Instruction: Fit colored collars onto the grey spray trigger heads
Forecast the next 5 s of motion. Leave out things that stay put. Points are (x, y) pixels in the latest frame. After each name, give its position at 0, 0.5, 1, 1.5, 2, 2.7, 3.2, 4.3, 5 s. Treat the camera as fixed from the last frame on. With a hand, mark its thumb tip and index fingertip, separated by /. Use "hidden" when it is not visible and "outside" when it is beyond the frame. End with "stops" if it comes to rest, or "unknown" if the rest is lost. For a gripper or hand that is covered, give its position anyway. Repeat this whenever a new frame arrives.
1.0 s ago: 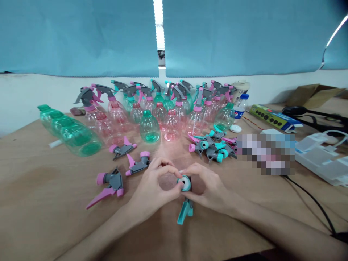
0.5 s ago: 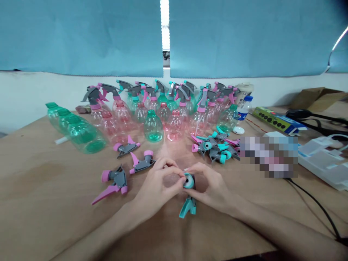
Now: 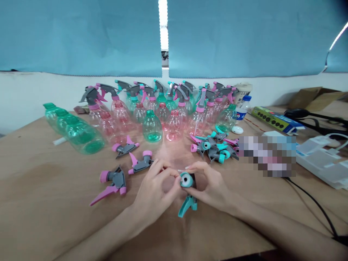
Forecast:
grey spray head with teal collar: (188, 191) (188, 194) (189, 195) (189, 196) (188, 198) (188, 196) (199, 164) (210, 146) (210, 146)
grey spray head with pink collar: (142, 163) (142, 163) (142, 163) (142, 163) (142, 163) (142, 163) (142, 163) (174, 170) (180, 174)
left hand: (178, 177)/(182, 182) (180, 180)/(188, 181) (181, 188)/(188, 192) (181, 183)/(187, 188) (180, 185)/(185, 193) (182, 187)/(191, 186) (172, 175)/(180, 174) (173, 174)/(180, 166) (177, 180)/(181, 173)
right hand: (186, 186)/(188, 173) (187, 188)/(188, 179) (188, 188)/(190, 177) (187, 188)/(189, 177) (186, 192)/(188, 181) (186, 190)/(189, 172) (194, 160)/(202, 145) (184, 178)/(184, 160) (181, 184)/(177, 171)

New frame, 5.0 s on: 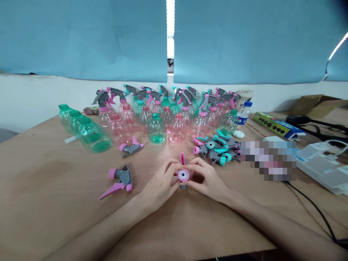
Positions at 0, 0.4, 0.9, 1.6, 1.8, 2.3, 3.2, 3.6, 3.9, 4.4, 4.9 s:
left hand: (181, 179)/(184, 172) (182, 178)/(185, 175) (184, 176)/(187, 176) (181, 177)/(184, 178) (182, 178)/(185, 176) (179, 178)/(182, 177) (177, 178)/(182, 177) (179, 174)/(183, 175) (179, 173)/(182, 169) (177, 173)/(182, 173) (171, 162)/(173, 161)
right hand: (184, 183)/(181, 171) (184, 184)/(181, 170) (185, 181)/(180, 169) (182, 182)/(179, 174) (183, 182)/(180, 175) (182, 183)/(180, 178) (186, 177)/(182, 169) (187, 177)/(182, 166) (185, 179)/(181, 168) (184, 183)/(180, 170) (184, 182)/(180, 171)

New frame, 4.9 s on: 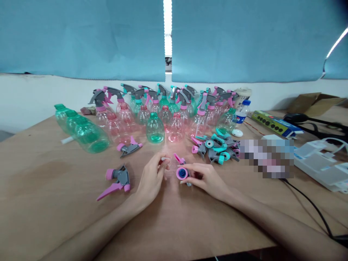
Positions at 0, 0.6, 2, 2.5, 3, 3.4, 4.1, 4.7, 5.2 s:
left hand: (169, 162)/(171, 160) (172, 160)/(174, 162) (180, 172)/(179, 172) (181, 183)/(187, 179) (184, 190)/(188, 182) (182, 192)/(188, 181) (183, 190)/(187, 183) (187, 191)/(188, 182) (188, 190)/(189, 183)

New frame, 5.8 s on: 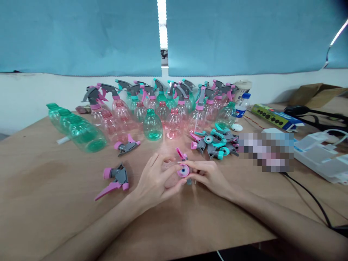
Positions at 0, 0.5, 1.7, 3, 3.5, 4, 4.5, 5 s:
grey spray head with pink collar: (184, 170) (184, 170) (183, 168) (206, 142) stops
grey spray head with pink collar: (118, 176) (118, 176) (118, 176) (113, 182) (142, 182) (176, 189) (177, 195) (178, 200)
left hand: (181, 177)/(183, 169) (180, 176)/(185, 170) (181, 179)/(187, 172) (119, 181)/(120, 178) (148, 177)/(148, 162) (181, 188)/(172, 183) (175, 194)/(179, 187) (175, 197)/(182, 189)
right hand: (185, 178)/(179, 166) (185, 179)/(178, 171) (185, 177)/(179, 166) (180, 177)/(179, 174) (181, 177)/(178, 173) (179, 193)/(175, 173) (181, 195)/(174, 182) (180, 200)/(174, 189)

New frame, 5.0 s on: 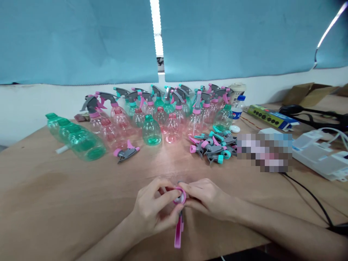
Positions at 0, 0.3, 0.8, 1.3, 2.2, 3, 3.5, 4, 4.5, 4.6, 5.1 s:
grey spray head with pink collar: (179, 206) (181, 206) (183, 211) (184, 215) (182, 215) (183, 219) (183, 208) stops
small white washer: hidden hidden hidden hidden hidden hidden hidden (174, 185) (179, 193) stops
left hand: (176, 203)/(183, 195) (178, 202)/(182, 194) (179, 199)/(182, 196) (181, 200)/(182, 202) (178, 193)/(178, 205) (176, 193)/(174, 205) (174, 185)/(173, 190) (173, 178)/(170, 182) (180, 188)/(176, 192) (179, 188)/(177, 191) (178, 187)/(175, 195)
right hand: (182, 206)/(176, 195) (180, 204)/(182, 205) (183, 212)/(185, 210) (184, 213)/(188, 211) (182, 217)/(193, 212) (178, 219)/(185, 213) (180, 208)/(178, 201) (179, 206)/(177, 199) (180, 209)/(190, 204) (180, 209)/(188, 204) (180, 208)/(185, 203)

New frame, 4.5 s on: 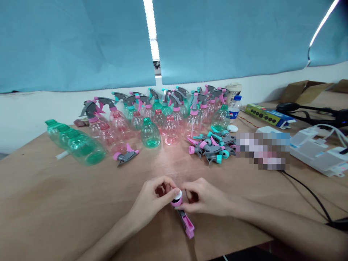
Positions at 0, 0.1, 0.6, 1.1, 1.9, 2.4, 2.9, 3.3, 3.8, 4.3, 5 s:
grey spray head with pink collar: (182, 210) (182, 209) (182, 210) (183, 209) (184, 211) (182, 211) (184, 214) (188, 216) (187, 210) (182, 209) (184, 202)
left hand: (179, 189)/(175, 194) (178, 189)/(176, 192) (177, 188)/(174, 196) (174, 191)/(177, 195) (176, 200)/(178, 202) (174, 202)/(175, 201) (174, 206)/(174, 208) (178, 203)/(177, 207) (178, 193)/(179, 203) (170, 184)/(174, 201) (170, 197)/(179, 192)
right hand: (180, 210)/(189, 205) (179, 210)/(188, 205) (180, 209)/(184, 204) (181, 208)/(181, 200) (183, 211)/(179, 201) (181, 211)/(176, 200) (180, 219)/(180, 208) (181, 219)/(188, 207) (181, 213)/(181, 202) (181, 220)/(175, 200) (180, 208)/(179, 194)

